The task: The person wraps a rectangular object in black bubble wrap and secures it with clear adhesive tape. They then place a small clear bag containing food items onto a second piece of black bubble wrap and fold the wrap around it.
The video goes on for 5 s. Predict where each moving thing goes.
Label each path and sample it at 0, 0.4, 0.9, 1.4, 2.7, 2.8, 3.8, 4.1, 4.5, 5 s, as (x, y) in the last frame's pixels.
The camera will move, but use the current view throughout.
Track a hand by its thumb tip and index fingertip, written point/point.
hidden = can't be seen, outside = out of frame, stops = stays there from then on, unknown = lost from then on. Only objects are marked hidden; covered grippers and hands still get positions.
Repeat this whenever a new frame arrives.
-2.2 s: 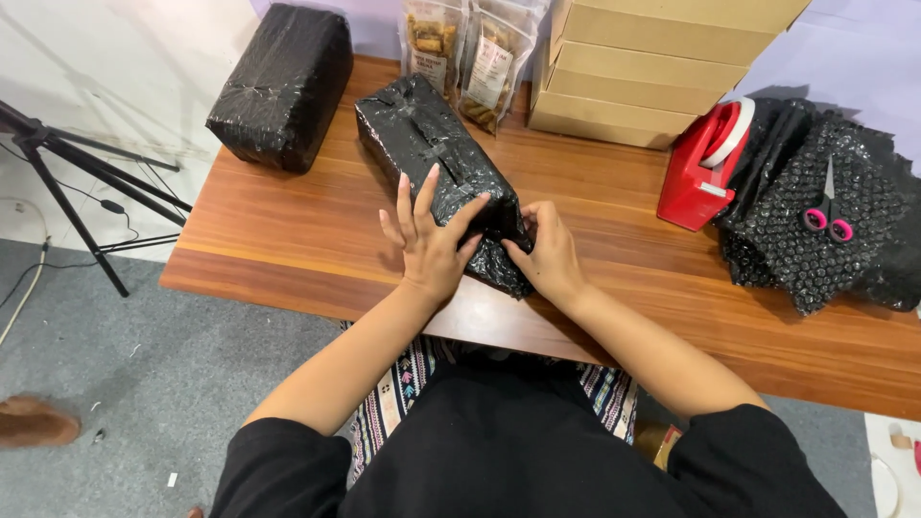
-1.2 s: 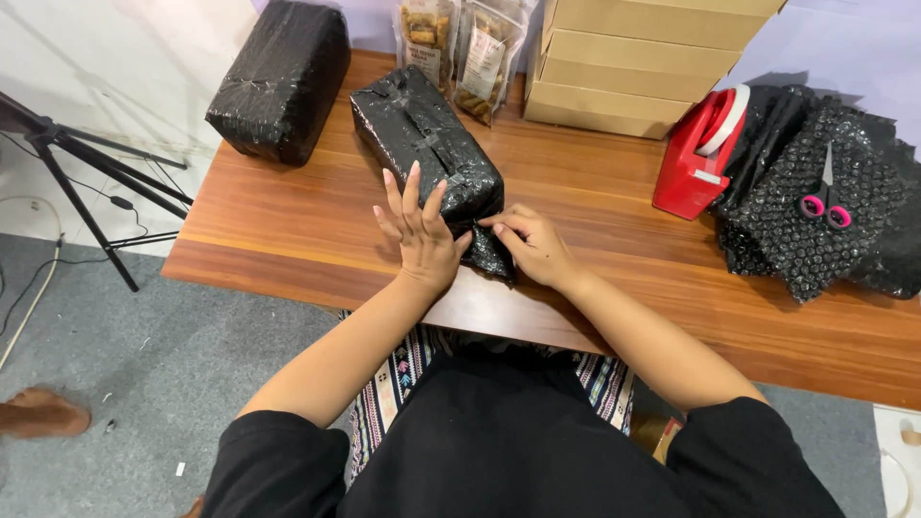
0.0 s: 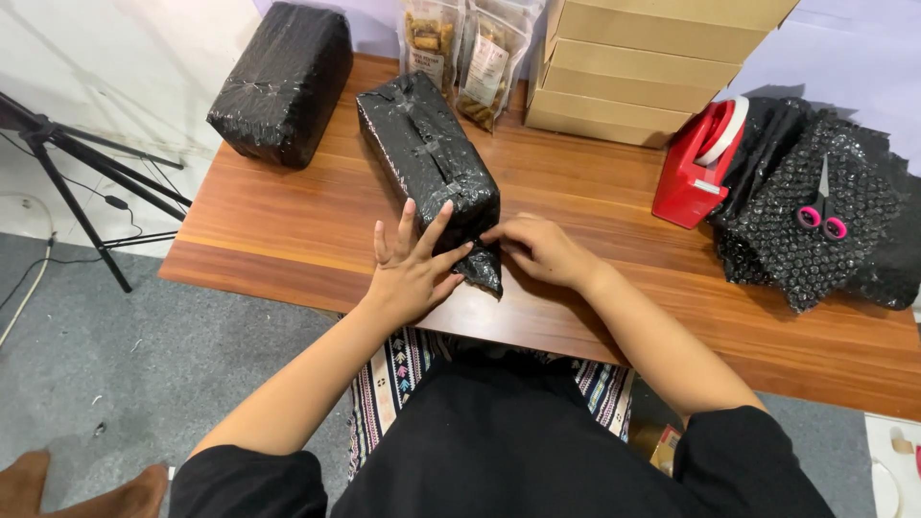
left hand: (462, 275)/(470, 247) (446, 280)/(459, 253) (445, 283)/(460, 255) (442, 284)/(458, 255) (443, 249)/(440, 247) (442, 247)/(438, 248) (445, 237)/(435, 237) (441, 229)/(436, 232) (440, 226)/(432, 230) (447, 229)/(439, 215)
right hand: (502, 245)/(485, 238) (487, 260)/(477, 253) (480, 258)/(477, 249) (479, 251)/(474, 247) (470, 250)/(472, 239) (463, 265)/(471, 240) (458, 236)/(464, 227) (458, 228)/(464, 220) (455, 215)/(461, 209) (456, 209)/(457, 200)

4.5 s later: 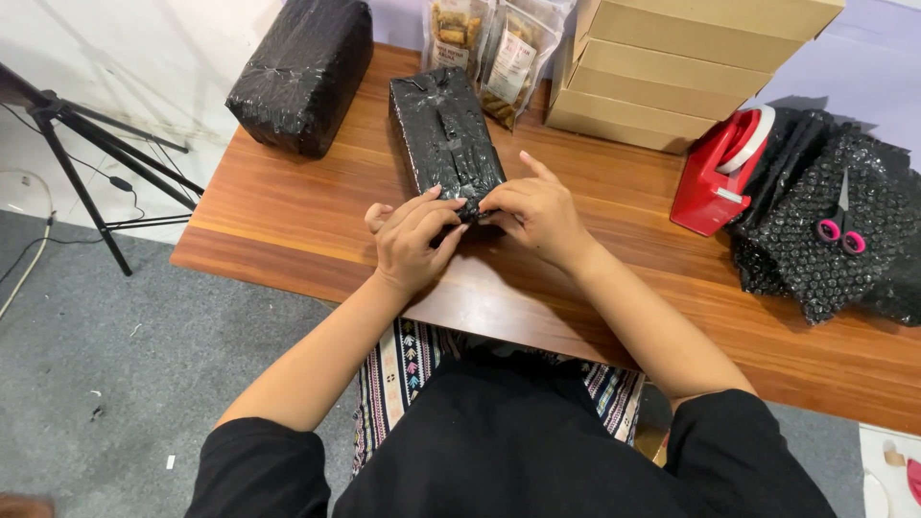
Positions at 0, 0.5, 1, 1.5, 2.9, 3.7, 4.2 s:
box wrapped in black bubble wrap: (446, 150) (446, 151) (441, 147) (439, 151) (514, 207) (586, 182) (587, 183)
left hand: (465, 223)/(456, 226) (472, 226)/(464, 212) (462, 206)/(456, 203) (453, 217)/(461, 217) (440, 235)/(446, 235) (501, 177)/(473, 162) (478, 168)/(493, 171)
right hand: (480, 212)/(486, 206) (479, 207)/(481, 197) (471, 200)/(475, 161) (456, 163)/(448, 130) (575, 222)/(614, 201) (638, 208)/(673, 154) (534, 208)/(527, 174)

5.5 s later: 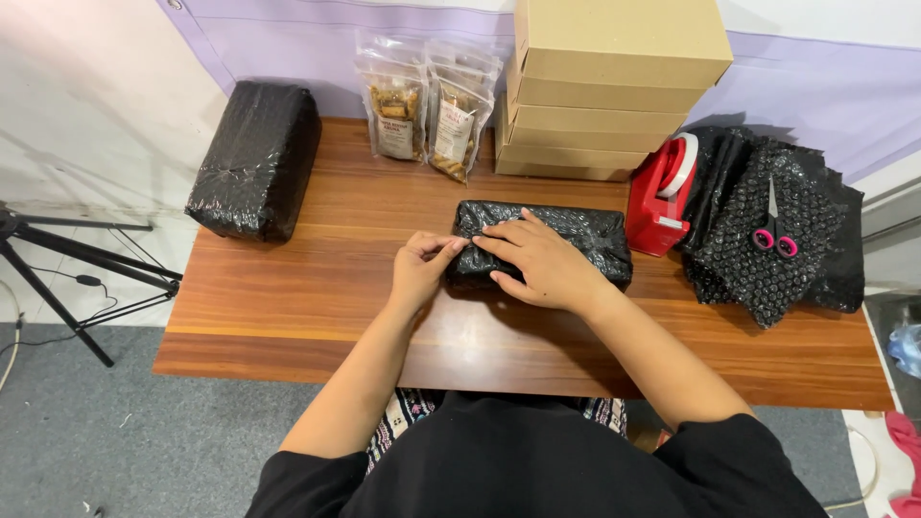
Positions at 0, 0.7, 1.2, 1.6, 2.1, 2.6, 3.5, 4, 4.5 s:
right hand: (491, 277)/(478, 241) (497, 276)/(485, 235) (692, 218)/(696, 211) (677, 213)/(679, 217) (686, 212)/(689, 215) (672, 235)/(671, 238) (653, 249)/(651, 249) (568, 220)/(567, 215) (485, 240)/(492, 244)

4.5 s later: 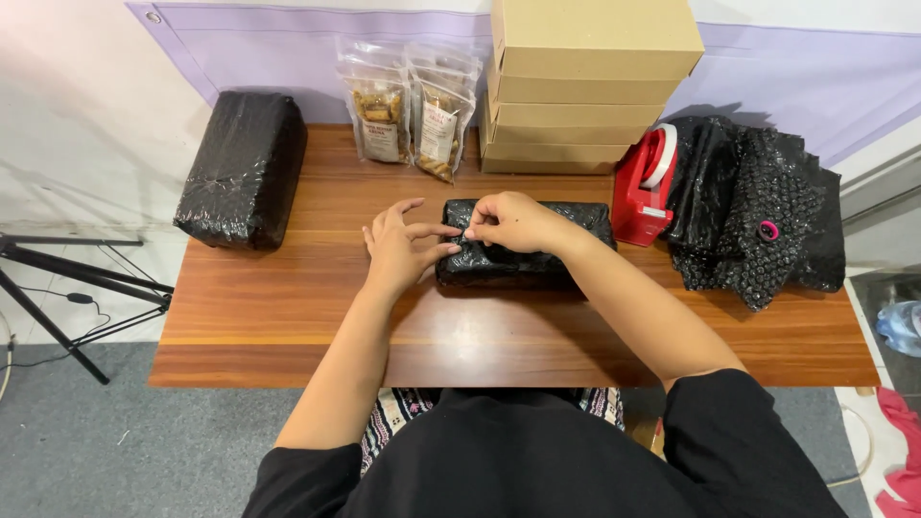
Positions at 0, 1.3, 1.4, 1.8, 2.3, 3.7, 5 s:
box wrapped in black bubble wrap: (525, 243) (525, 242) (525, 242) (524, 242) (524, 243) (522, 242) (500, 245)
left hand: (457, 247)/(456, 229) (457, 249)/(454, 231) (455, 248)/(454, 231) (457, 247)/(456, 230) (457, 249)/(456, 230) (457, 228)/(434, 216) (400, 272)/(407, 261)
right hand: (470, 234)/(477, 237) (457, 239)/(461, 237) (459, 239)/(463, 237) (464, 239)/(474, 221) (465, 241)/(488, 211) (530, 205)/(534, 189) (611, 229)/(600, 249)

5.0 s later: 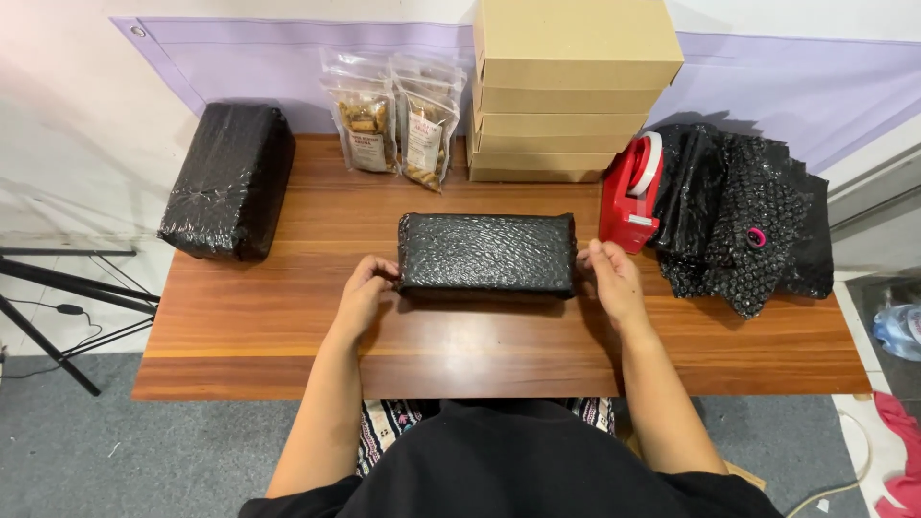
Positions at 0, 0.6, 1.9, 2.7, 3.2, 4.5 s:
box wrapped in black bubble wrap: (486, 256) (492, 253) (433, 305) (259, 244) (149, 149) (172, 144)
left hand: (386, 284)/(393, 273) (466, 253)/(452, 209) (339, 307)/(322, 280) (246, 289)/(223, 248) (84, 185)/(106, 154) (117, 189)/(152, 180)
right hand: (597, 240)/(587, 259) (514, 259)/(518, 214) (490, 313)/(502, 254) (312, 365)/(318, 218) (178, 253)/(195, 139) (204, 238)/(215, 159)

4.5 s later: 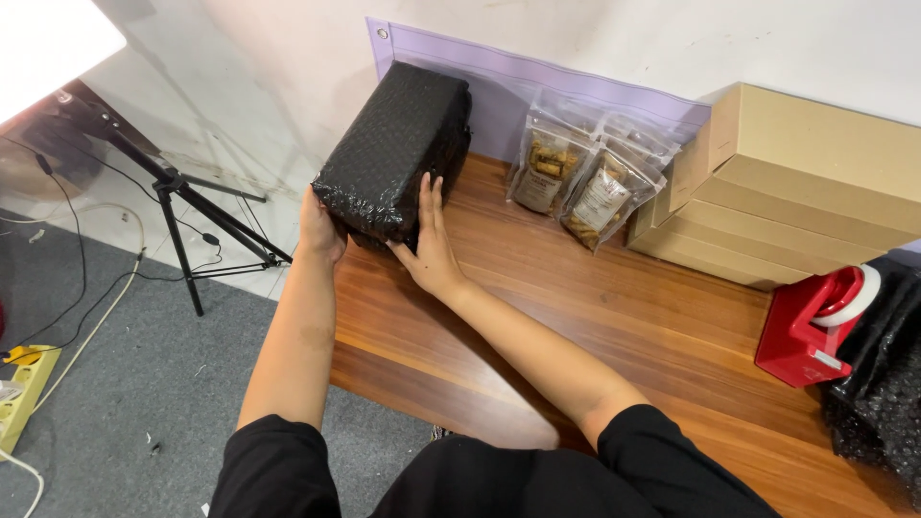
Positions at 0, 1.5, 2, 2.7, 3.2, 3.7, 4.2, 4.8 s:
scissors with pink and black handles: hidden (905, 366) outside (716, 378) outside stops
black bubble wrap sheet: (892, 432) (892, 432) outside (738, 368) (725, 359) (693, 381) (671, 373) (716, 354)
left hand: (326, 172)/(353, 170) (673, 396)/(664, 338) (689, 405)/(692, 357) (661, 344)/(654, 330) (658, 329)/(654, 315) (643, 327)/(648, 323) (624, 333)/(625, 328) (551, 330)/(547, 327)
right hand: (387, 240)/(426, 174) (886, 366)/outside outside (736, 400)/(751, 380) (902, 364)/outside (695, 350)/(712, 339) (690, 350)/(702, 349) (814, 341)/(862, 319)

